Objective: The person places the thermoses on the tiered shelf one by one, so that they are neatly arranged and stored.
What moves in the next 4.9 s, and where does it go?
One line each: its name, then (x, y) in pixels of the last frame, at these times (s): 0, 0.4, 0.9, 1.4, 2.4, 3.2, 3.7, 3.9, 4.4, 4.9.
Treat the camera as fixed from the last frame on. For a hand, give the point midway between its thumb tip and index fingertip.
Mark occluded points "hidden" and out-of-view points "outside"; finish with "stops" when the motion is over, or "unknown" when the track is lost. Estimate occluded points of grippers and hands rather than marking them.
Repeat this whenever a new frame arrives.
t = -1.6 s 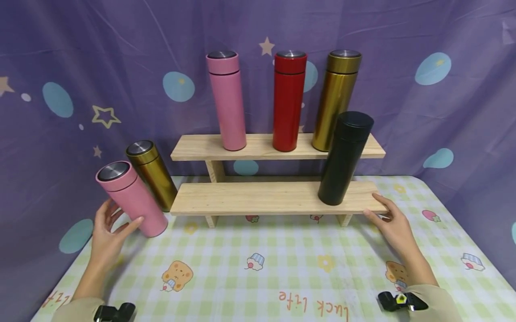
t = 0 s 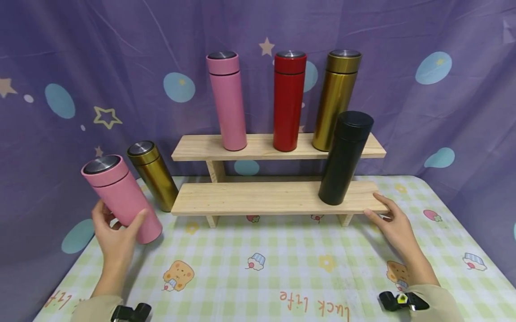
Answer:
pink thermos: (125, 199) (118, 198) (129, 189) (164, 179) (219, 168) (253, 165) (271, 168) (276, 166) (287, 161) (291, 160)
left hand: (122, 202) (117, 202) (132, 197) (165, 188) (214, 176) (247, 170) (264, 171) (270, 170) (279, 164) (283, 162)

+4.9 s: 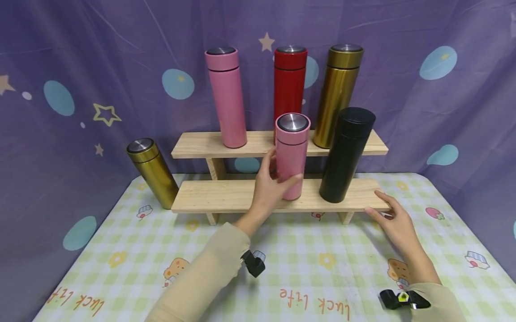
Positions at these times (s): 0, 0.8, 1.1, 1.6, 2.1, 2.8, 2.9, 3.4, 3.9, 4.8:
left hand: (283, 160) (284, 158) (285, 158) (282, 159) (266, 171) (207, 179) (199, 180) (171, 186) (160, 189) (145, 186)

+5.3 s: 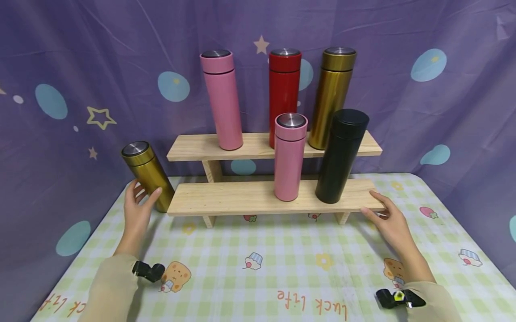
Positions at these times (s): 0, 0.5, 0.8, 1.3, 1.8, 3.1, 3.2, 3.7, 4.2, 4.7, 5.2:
gold thermos: (149, 177) (150, 177) (149, 177) (148, 178) (138, 176) (122, 175) (124, 175) (141, 173) (164, 172) (184, 170) (201, 167)
left hand: (142, 182) (147, 178) (147, 178) (145, 180) (137, 179) (126, 182) (128, 181) (146, 180) (166, 178) (184, 175) (200, 173)

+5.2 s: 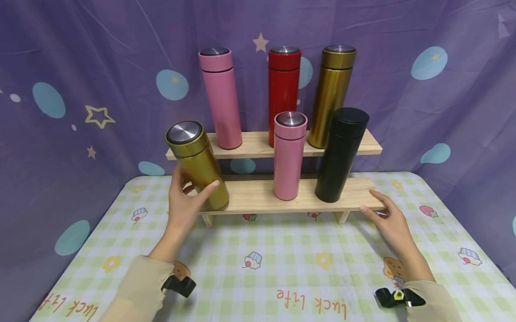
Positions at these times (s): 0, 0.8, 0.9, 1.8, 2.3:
gold thermos: (200, 166) (221, 162) (223, 161) stops
left hand: (199, 172) (218, 166) (219, 166) (222, 165) (220, 169)

